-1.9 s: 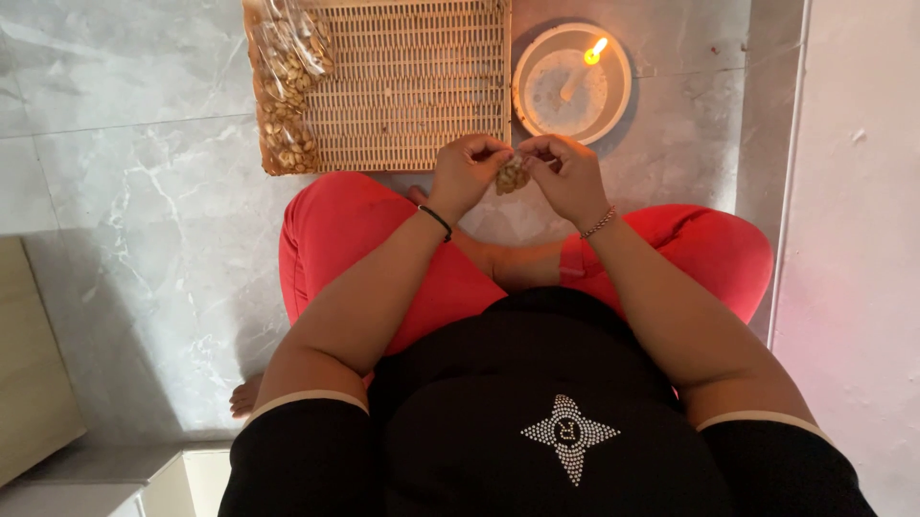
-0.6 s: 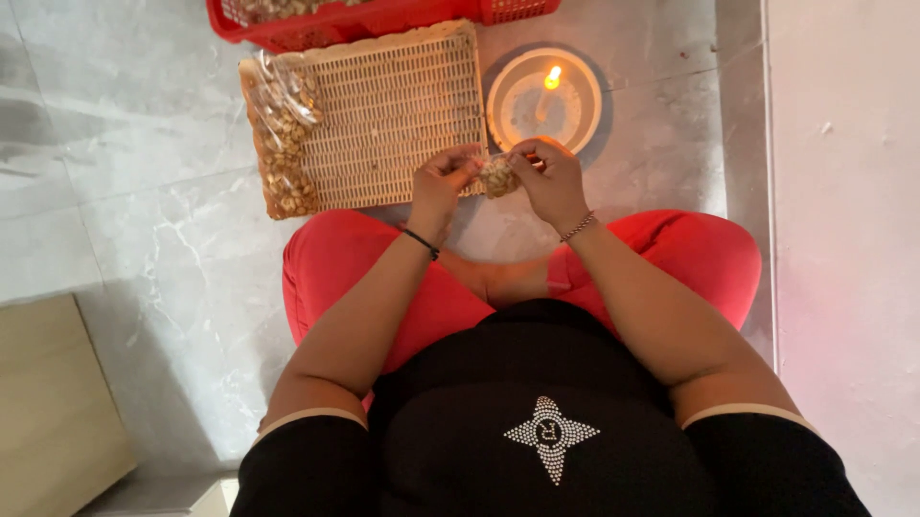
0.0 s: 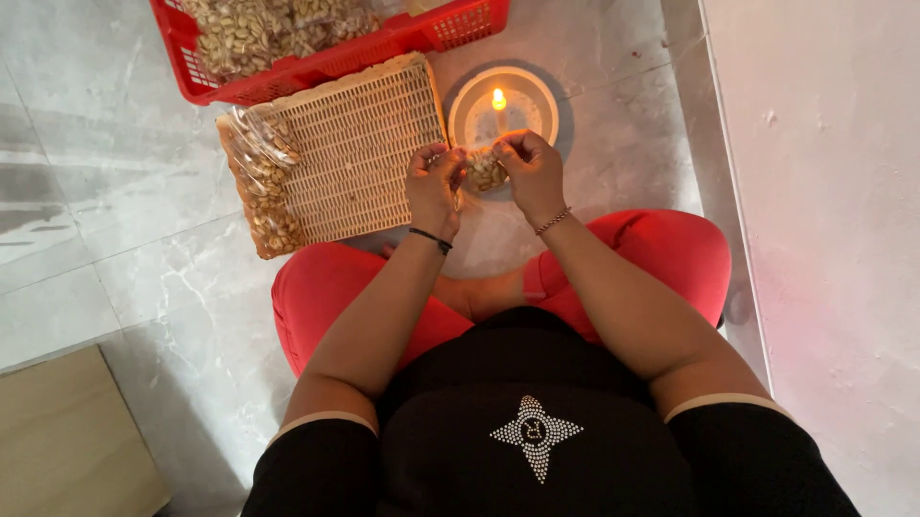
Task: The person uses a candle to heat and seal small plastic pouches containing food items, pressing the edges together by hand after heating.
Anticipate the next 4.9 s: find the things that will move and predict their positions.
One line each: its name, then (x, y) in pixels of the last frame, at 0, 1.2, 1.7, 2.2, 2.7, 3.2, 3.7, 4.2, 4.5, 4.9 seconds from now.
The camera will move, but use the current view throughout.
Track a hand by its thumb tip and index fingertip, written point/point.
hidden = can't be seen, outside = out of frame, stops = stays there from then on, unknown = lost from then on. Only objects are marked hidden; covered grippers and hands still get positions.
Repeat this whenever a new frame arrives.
small clear plastic pouch of nuts: (484, 171) (479, 156) (476, 156) (477, 158) (472, 162) stops
left hand: (463, 150)/(443, 151) (460, 138)/(440, 141) (452, 142)/(450, 137) (456, 139)/(437, 126) (446, 143)/(444, 140) (454, 143)/(440, 153) (450, 143)/(437, 140) (460, 144)/(463, 142) stops
right hand: (497, 145)/(496, 147) (487, 128)/(488, 134) (485, 129)/(487, 136) (488, 131)/(488, 136) (486, 136)/(487, 140) (482, 135)/(479, 137) (476, 143)/(475, 141) (477, 133)/(473, 139) (473, 144)/(474, 143) (470, 145)/(470, 140)

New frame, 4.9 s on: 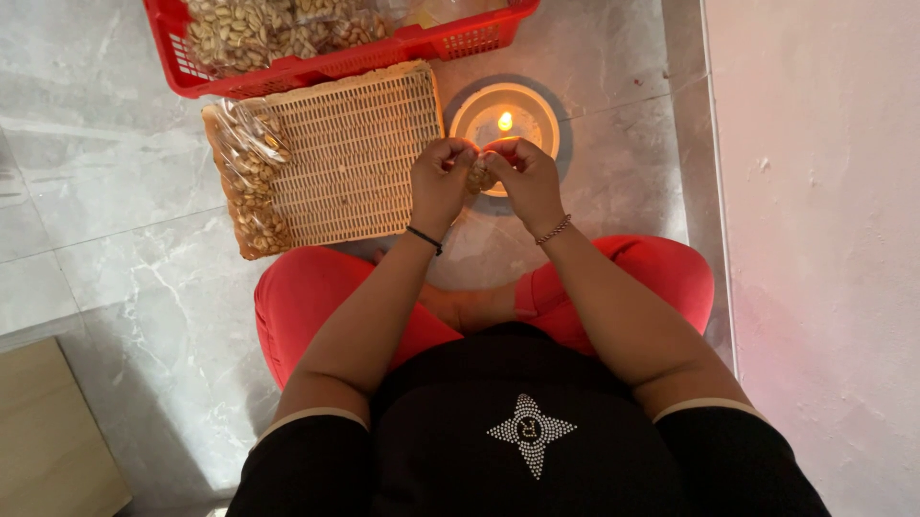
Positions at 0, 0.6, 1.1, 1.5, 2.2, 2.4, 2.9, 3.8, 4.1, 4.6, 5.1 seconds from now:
small clear plastic pouch of nuts: (480, 175) (484, 171) (490, 170) (489, 172) (488, 171) (489, 172) (494, 169) (492, 171) (493, 171) (498, 167) (502, 167)
left hand: (473, 151)/(476, 152) (471, 151)/(467, 152) (474, 151)/(472, 149) (470, 153)/(463, 144) (469, 144)/(460, 159) (469, 149)/(453, 156) (475, 150)/(471, 151) (474, 153)/(471, 159) (475, 150)/(471, 158) (477, 146)/(474, 154) (481, 145)/(478, 150)
right hand: (487, 156)/(487, 150) (498, 147)/(499, 149) (500, 141)/(501, 147) (500, 141)/(501, 148) (500, 145)/(500, 149) (502, 145)/(501, 149) (506, 141)/(507, 150) (499, 142)/(504, 148) (501, 142)/(505, 148) (506, 138)/(509, 146) (511, 138)/(514, 143)

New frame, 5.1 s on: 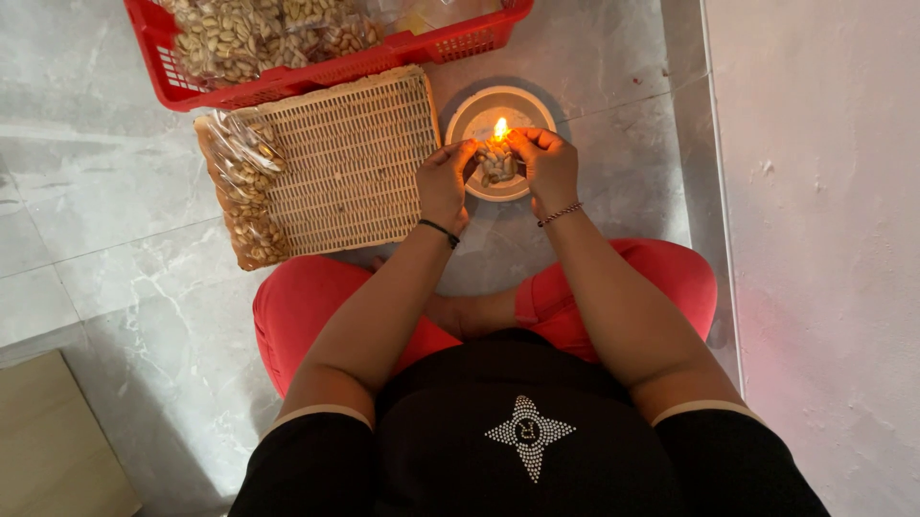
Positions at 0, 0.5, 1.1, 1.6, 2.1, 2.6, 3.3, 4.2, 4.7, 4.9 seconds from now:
small clear plastic pouch of nuts: (497, 162) (506, 159) (507, 156) (506, 155) (504, 157) (492, 168) (456, 218) (461, 212) (449, 218) (443, 218)
left hand: (475, 141)/(473, 145) (485, 135)/(482, 139) (489, 131)/(487, 136) (493, 128)/(493, 135) (490, 131)/(490, 138) (472, 146)/(472, 148) (449, 197)/(448, 192) (447, 193)/(449, 196) (436, 195)/(439, 187) (427, 195)/(436, 194)
right hand: (506, 133)/(509, 138) (516, 131)/(520, 133) (524, 130)/(524, 134) (522, 132)/(523, 137) (521, 133)/(521, 138) (504, 141)/(506, 144) (462, 197)/(463, 191) (491, 206)/(490, 199) outside outside

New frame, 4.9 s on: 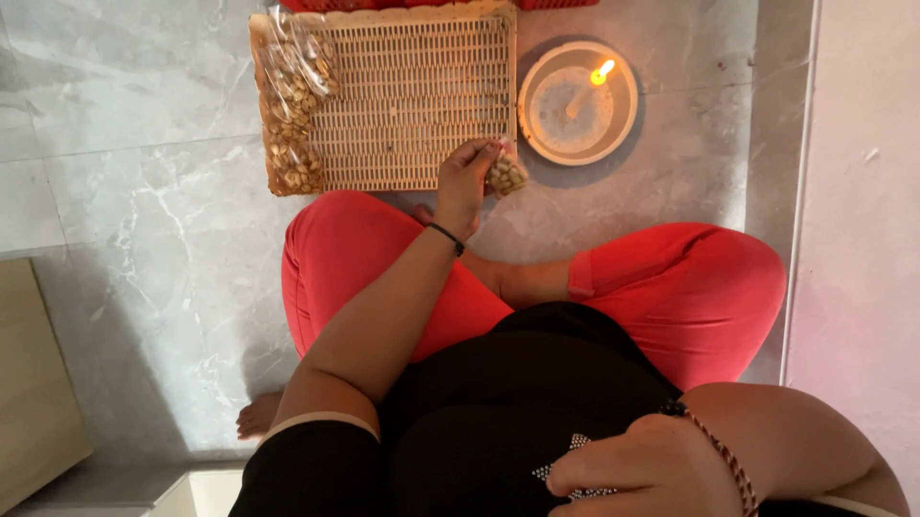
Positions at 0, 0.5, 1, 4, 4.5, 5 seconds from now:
small clear plastic pouch of nuts: (505, 172) (502, 155) (495, 150) (480, 157) (499, 167) (514, 183)
left hand: (494, 145)/(502, 147) (502, 149)/(488, 131) (490, 157)/(485, 133) (482, 147)/(476, 150) (503, 156)/(494, 156) (522, 182)/(513, 173)
right hand: (604, 512)/(565, 508) (590, 505)/(560, 509) (585, 494)/(563, 509) unknown

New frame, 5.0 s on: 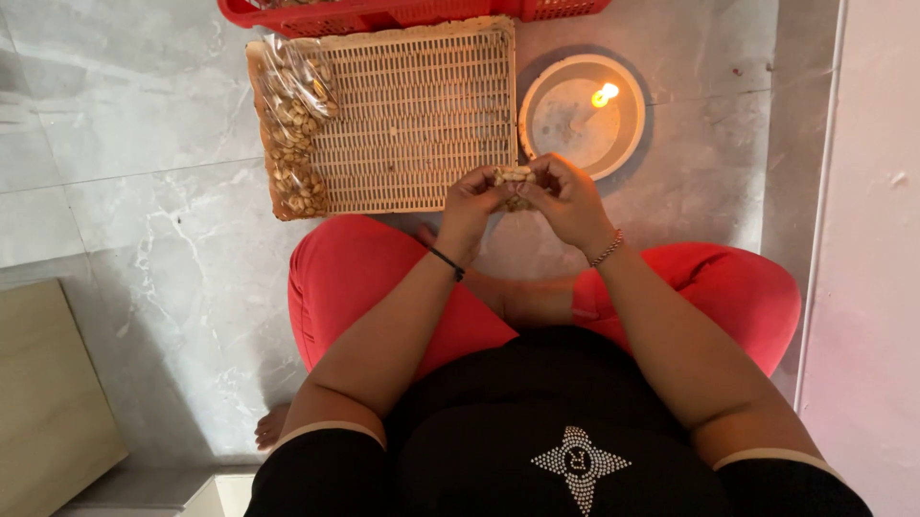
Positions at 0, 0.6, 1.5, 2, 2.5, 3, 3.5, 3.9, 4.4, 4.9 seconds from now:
small clear plastic pouch of nuts: (515, 187) (513, 188) (506, 172) (506, 162) (505, 172) (509, 180) (511, 171) (503, 158) (506, 168) (505, 159)
left hand: (522, 186)/(513, 176) (509, 169)/(507, 168) (506, 173)/(491, 185) (499, 166)/(485, 142) (507, 171)/(499, 159) (507, 174)/(502, 165) (508, 170)/(501, 161) (505, 165)/(497, 161) (499, 171)/(490, 158) (502, 163)/(496, 150)
right hand: (521, 185)/(523, 173) (517, 179)/(523, 176) (512, 176)/(519, 172) (528, 175)/(521, 137) (511, 172)/(517, 165) (515, 171)/(517, 167) (526, 157)/(525, 159) (514, 169)/(516, 162) (518, 166)/(519, 158) (521, 163)/(520, 138)

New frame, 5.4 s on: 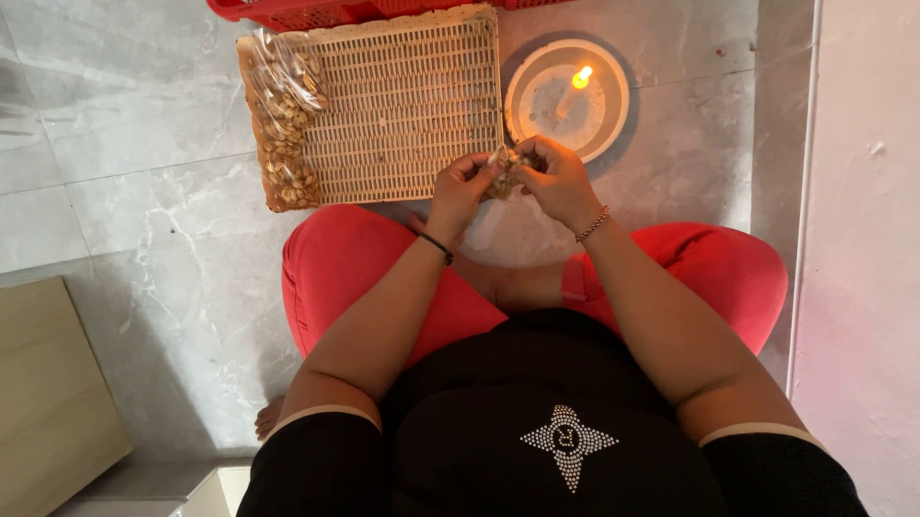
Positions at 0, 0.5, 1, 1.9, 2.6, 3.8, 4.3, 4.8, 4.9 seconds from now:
small clear plastic pouch of nuts: (505, 171) (506, 164) (503, 161) (504, 170) (516, 162) (488, 157) (502, 170) (499, 160) (502, 161)
left hand: (501, 165)/(499, 159) (507, 169)/(498, 153) (508, 173)/(498, 158) (495, 160)/(489, 151) (502, 167)/(500, 164) (477, 159)/(468, 137) (494, 171)/(489, 159) (481, 158)/(482, 147) (471, 151)/(483, 149)
right hand: (516, 169)/(515, 156) (512, 168)/(513, 157) (515, 162)/(516, 148) (510, 169)/(513, 162) (524, 139)/(525, 154) (533, 167)/(513, 126) (509, 168)/(519, 167) (512, 166)/(510, 153) (512, 167)/(502, 155)

